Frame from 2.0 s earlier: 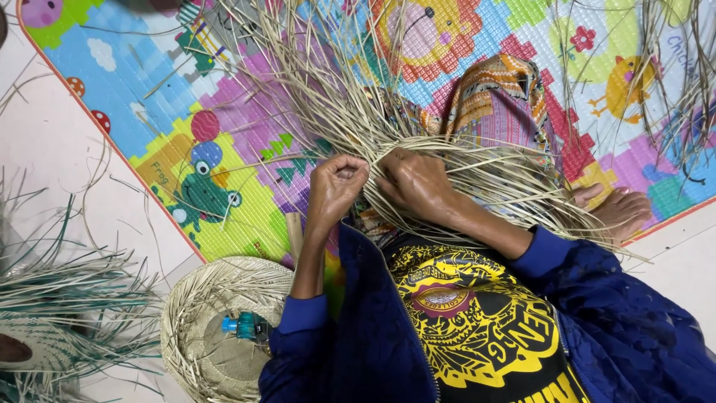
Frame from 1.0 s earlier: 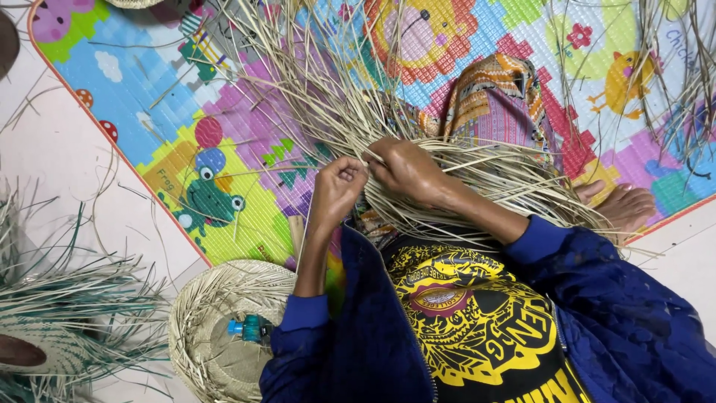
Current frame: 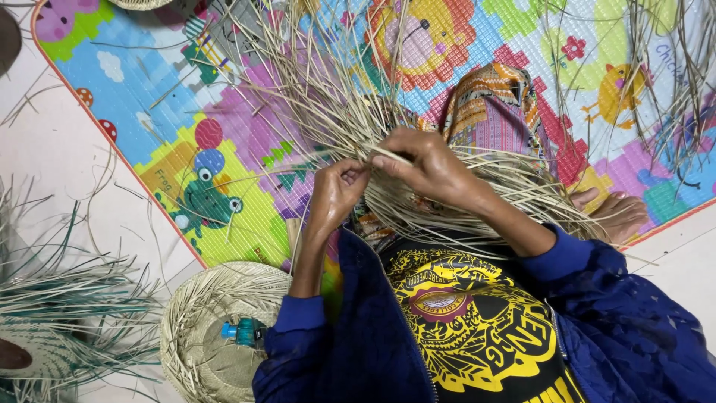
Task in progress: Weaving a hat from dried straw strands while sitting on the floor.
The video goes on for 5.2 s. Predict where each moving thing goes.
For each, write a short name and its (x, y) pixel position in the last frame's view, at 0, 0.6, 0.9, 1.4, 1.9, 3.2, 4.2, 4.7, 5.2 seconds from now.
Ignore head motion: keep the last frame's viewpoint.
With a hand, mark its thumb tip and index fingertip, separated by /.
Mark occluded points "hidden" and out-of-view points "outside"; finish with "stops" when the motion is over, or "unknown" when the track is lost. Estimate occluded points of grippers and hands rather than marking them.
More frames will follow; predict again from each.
right hand: (381, 164)/(378, 162) (384, 180)/(390, 173) (389, 191)/(400, 185) (391, 182)/(388, 171) (395, 188)/(401, 178) (377, 162)/(385, 170) (382, 163)/(379, 152) (378, 165)/(379, 153) (382, 175)/(375, 162)

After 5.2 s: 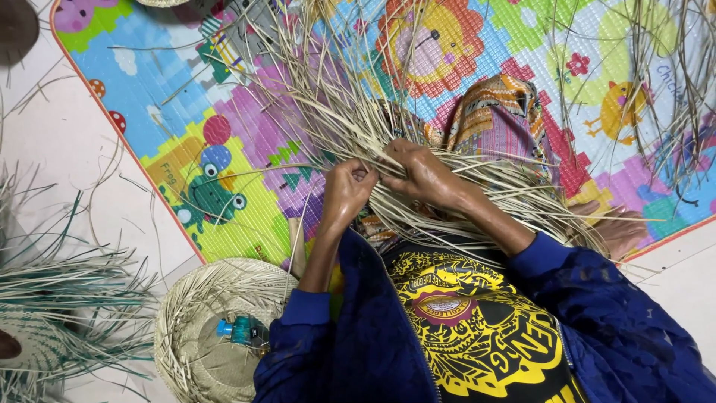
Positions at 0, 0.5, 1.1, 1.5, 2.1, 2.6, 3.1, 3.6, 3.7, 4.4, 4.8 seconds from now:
right hand: (387, 181)/(380, 169) (398, 177)/(390, 162) (392, 169)/(394, 164) (384, 174)/(385, 160) (381, 180)/(387, 172) (395, 182)/(404, 173) (392, 176)/(399, 169) (384, 167)/(394, 161) (386, 163)/(395, 156) (393, 171)/(395, 162) (400, 178)/(403, 170)

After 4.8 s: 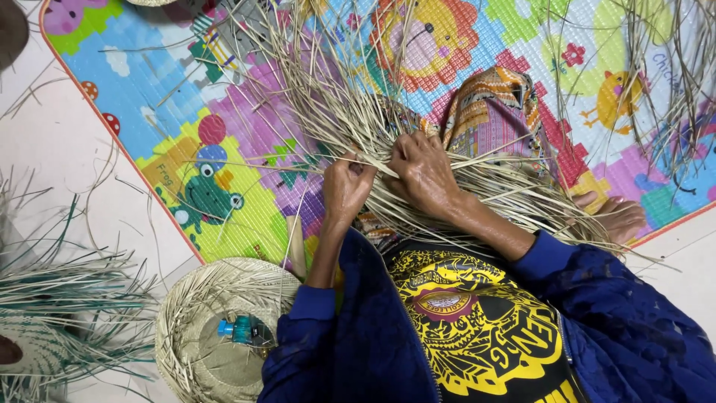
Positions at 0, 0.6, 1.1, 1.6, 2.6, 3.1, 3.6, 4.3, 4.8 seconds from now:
partly woven straw hat crown with long loose strands: (385, 170) (381, 171) (389, 160) (408, 170) (403, 152) (398, 168) (393, 181) (406, 168) (403, 153)
left hand: (373, 164)/(368, 171) (372, 167)/(367, 164) (376, 158)/(374, 161) (386, 165)/(378, 176) (381, 150)/(382, 145) unknown
right hand: (395, 178)/(398, 170) (391, 184)/(395, 178) (397, 175)/(400, 167) (506, 143)/(541, 103) (410, 195)/(415, 188) unknown

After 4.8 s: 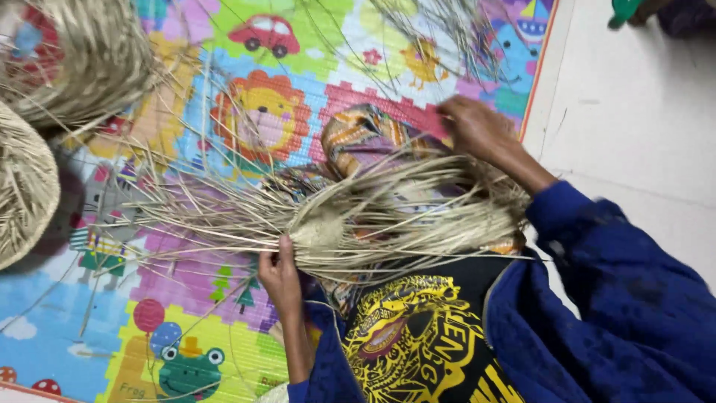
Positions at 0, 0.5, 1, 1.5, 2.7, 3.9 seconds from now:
partly woven straw hat crown with long loose strands: (320, 233) (315, 247) (307, 247) (301, 256) (299, 264) (298, 264)
left hand: (286, 242)/(285, 245) (279, 246)/(293, 257) (261, 258)/(283, 272) (281, 257)/(284, 264) (278, 272)/(273, 261) (278, 269)/(275, 266)
right hand: (440, 126)/(439, 114) (458, 205)/(457, 205) (463, 205)/(476, 208) (439, 176)/(422, 153) (309, 261)/(311, 259) (307, 261)/(314, 262)

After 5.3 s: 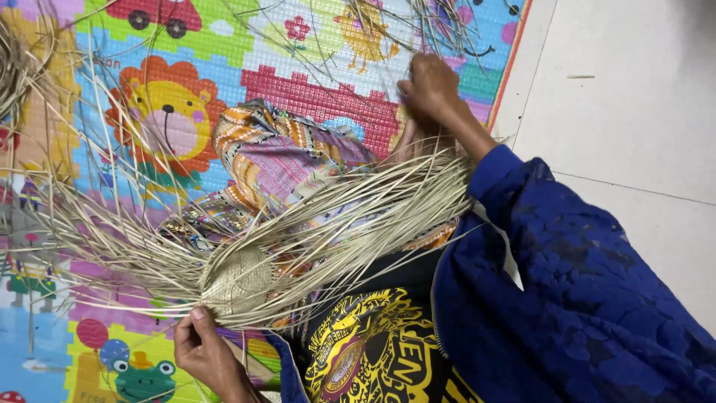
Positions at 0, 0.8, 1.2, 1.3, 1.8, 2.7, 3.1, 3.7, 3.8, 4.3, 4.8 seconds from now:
partly woven straw hat crown with long loose strands: (239, 280) (256, 322) stops
single long straw strand: (394, 40) (515, 61) (600, 159) (557, 165) (445, 267) (215, 346) (213, 355) (259, 293) (265, 274) (255, 322) (258, 257)
left hand: (197, 312)/(205, 315) (175, 324)/(169, 327) (261, 301)/(255, 294) (281, 306)/(260, 291) (271, 303)/(272, 295) outside outside (262, 320)/(264, 324) (268, 333)/(273, 345) (256, 402)/(260, 402) (271, 342)/(274, 347)
right hand: (400, 85)/(411, 83) (624, 119)/(615, 114) (585, 75)/(577, 40) (456, 143)/(444, 110) (287, 278)/(272, 280) (340, 133)/(340, 135) (407, 93)/(402, 96) (261, 268)/(270, 263) (269, 213)/(276, 215) (384, 43)/(377, 49) (268, 330)/(261, 328)

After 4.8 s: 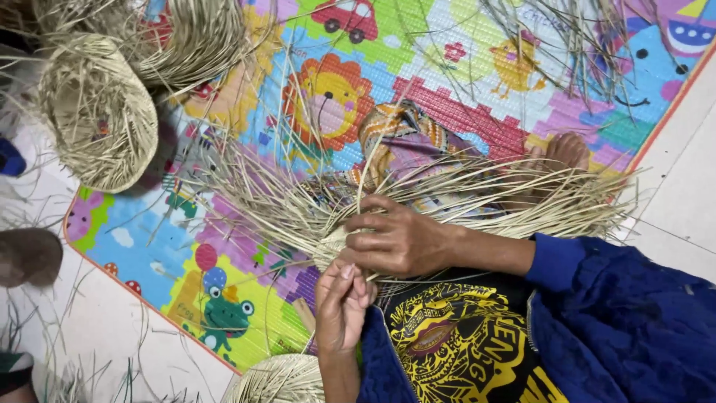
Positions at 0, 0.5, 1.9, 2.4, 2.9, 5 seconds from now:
single long straw strand: (361, 196) (416, 205) (310, 238) (340, 249) (349, 214) (365, 198)
left hand: (348, 271)/(349, 277) (368, 314)/(373, 315) unknown
right hand: (351, 257)/(347, 253) (480, 53)/(477, 60) (472, 70)/(472, 90) (516, 68)/(513, 68) (591, 52)/(580, 51) (460, 13)/(457, 11)

